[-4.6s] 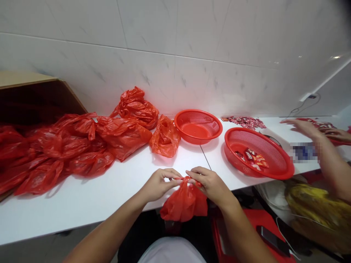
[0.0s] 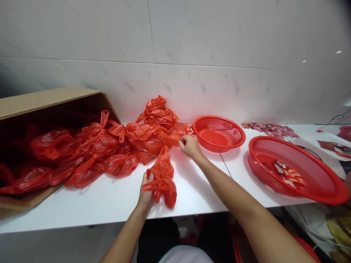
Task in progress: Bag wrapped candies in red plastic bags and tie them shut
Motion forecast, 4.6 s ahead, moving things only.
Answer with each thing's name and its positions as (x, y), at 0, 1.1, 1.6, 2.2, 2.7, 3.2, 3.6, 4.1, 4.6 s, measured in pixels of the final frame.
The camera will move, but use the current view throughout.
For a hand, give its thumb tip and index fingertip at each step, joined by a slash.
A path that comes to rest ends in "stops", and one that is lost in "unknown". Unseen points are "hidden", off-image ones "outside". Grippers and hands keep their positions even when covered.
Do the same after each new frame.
red plastic bag: (163, 179) (177, 193) (177, 187) (198, 172) (208, 179) (213, 185) (213, 181) (211, 185) (211, 184)
red plastic bag: (178, 134) (189, 124) (189, 130) stops
left hand: (156, 171)/(157, 173) (165, 179)/(162, 182) (164, 174)/(165, 179) (197, 183)/(199, 169) (191, 182)/(193, 186) (187, 205)/(188, 202) (192, 181)/(189, 185) (197, 194)/(191, 177) (218, 206)/(229, 207)
right hand: (181, 141)/(180, 143) (194, 113)/(196, 104) (196, 178)/(193, 173) (222, 171)/(219, 172) (231, 187)/(227, 180) (245, 175)/(243, 177) (246, 169)/(244, 170) (206, 198)/(203, 186) (210, 216)/(205, 183)

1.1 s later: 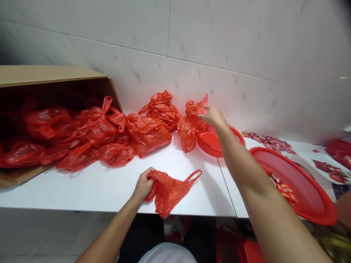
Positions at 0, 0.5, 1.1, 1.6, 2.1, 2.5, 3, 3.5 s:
red plastic bag: (169, 191) (170, 186) (195, 173) (203, 182) (207, 189) (208, 184) (204, 188) (205, 187)
left hand: (160, 176)/(156, 178) (159, 170)/(159, 175) (192, 185)/(197, 171) (185, 182)/(187, 187) (178, 205)/(179, 201) (187, 181)/(183, 185) (188, 195)/(185, 178) (210, 211)/(221, 213)
right hand: (199, 113)/(202, 105) (190, 179)/(188, 174) (219, 176)/(215, 176) (225, 193)/(222, 186) (241, 183)/(238, 185) (242, 177)/(240, 178) (198, 200)/(196, 188) (198, 219)/(198, 186)

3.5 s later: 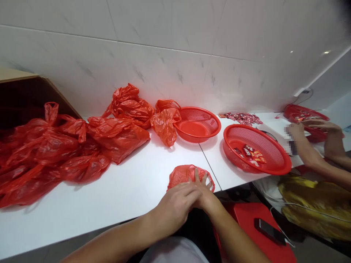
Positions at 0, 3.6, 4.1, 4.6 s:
left hand: (192, 200)/(202, 198) (172, 181)/(173, 171) stops

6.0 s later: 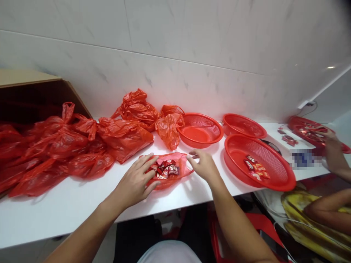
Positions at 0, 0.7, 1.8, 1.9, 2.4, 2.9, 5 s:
red plastic bag: (169, 170) (165, 177) (180, 185) (186, 187) (182, 197) (184, 196) (37, 118)
left hand: (156, 181)/(153, 180) (137, 178)/(136, 178) (175, 157)/(180, 140) (188, 163)/(197, 156) (179, 167)/(176, 170) (189, 180)/(191, 168) (127, 146)/(95, 134)
right hand: (186, 157)/(187, 155) (193, 159)/(191, 160) (194, 160)/(193, 144) (177, 178)/(175, 157) (185, 156)/(180, 167) (192, 180)/(185, 181) (194, 182)/(195, 172)

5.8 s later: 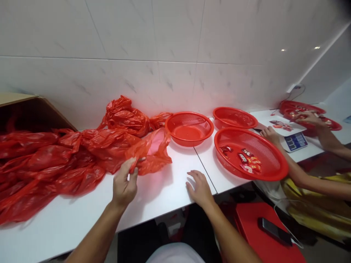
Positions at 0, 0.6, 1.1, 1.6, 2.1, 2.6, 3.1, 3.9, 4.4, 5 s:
red plastic bag: (151, 152) (161, 173) (163, 171) (161, 171) (158, 171) (153, 181) (161, 177) (149, 180) (161, 209) (158, 232)
handful of wrapped candies: (226, 150) hidden hidden (223, 149) (197, 212) (168, 187) (161, 180) hidden hidden hidden
left hand: (137, 169)/(140, 160) (149, 198)/(154, 191) (150, 196)/(155, 190) (146, 194)/(150, 189) (146, 196)/(153, 188) (143, 217)/(145, 199) (146, 209)/(147, 192) (133, 146)/(139, 140) (165, 178)/(170, 169) (161, 244)/(157, 193)
right hand: (192, 179)/(190, 173) (225, 158)/(221, 151) unknown

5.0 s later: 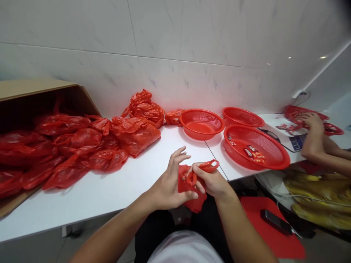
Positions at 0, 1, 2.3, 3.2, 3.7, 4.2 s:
red plastic bag: (192, 188) (191, 200) (56, 124) (71, 119) stops
left hand: (196, 196)/(192, 159) (204, 187)/(198, 192) (59, 130)/(35, 116) (135, 121)/(132, 119) (133, 114)/(131, 113) (148, 111)/(145, 111)
right hand: (193, 167)/(189, 178) (202, 181)/(199, 175) (180, 170)/(177, 169) (182, 170)/(179, 173) stops

